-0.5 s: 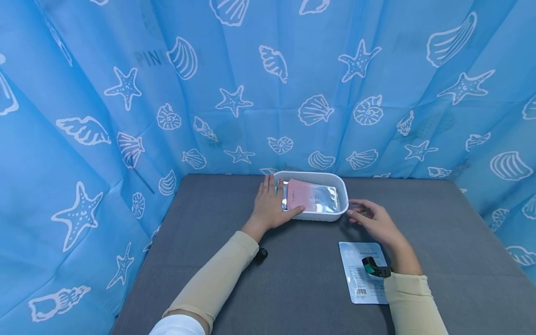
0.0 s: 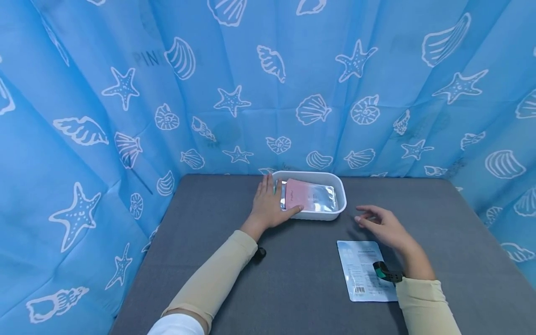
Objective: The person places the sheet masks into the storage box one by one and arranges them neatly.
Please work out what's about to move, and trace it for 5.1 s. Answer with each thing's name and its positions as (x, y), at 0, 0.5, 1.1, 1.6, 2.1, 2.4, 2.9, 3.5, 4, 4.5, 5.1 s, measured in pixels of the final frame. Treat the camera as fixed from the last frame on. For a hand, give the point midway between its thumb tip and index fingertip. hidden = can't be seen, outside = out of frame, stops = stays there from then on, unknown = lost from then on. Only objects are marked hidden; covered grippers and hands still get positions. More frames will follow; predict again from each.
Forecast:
pale blue sheet mask packet: (365, 271) (365, 271) (365, 271) (364, 271) (365, 272) (365, 272) (364, 272) (365, 267) (368, 258) (361, 237) (363, 201)
right hand: (361, 214) (371, 230) (371, 245) (370, 250) (371, 251) (376, 258) (372, 258) (372, 249) (376, 236) (373, 218) (387, 191)

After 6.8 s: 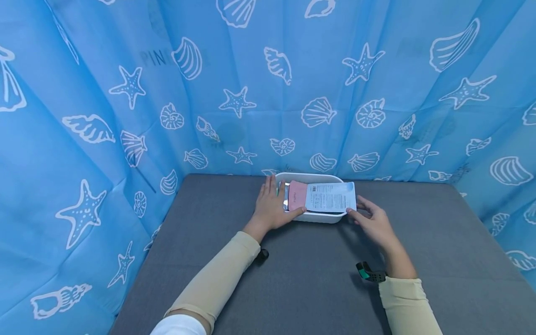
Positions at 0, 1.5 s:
pale blue sheet mask packet: (331, 197) (317, 198)
right hand: (358, 201) (346, 200)

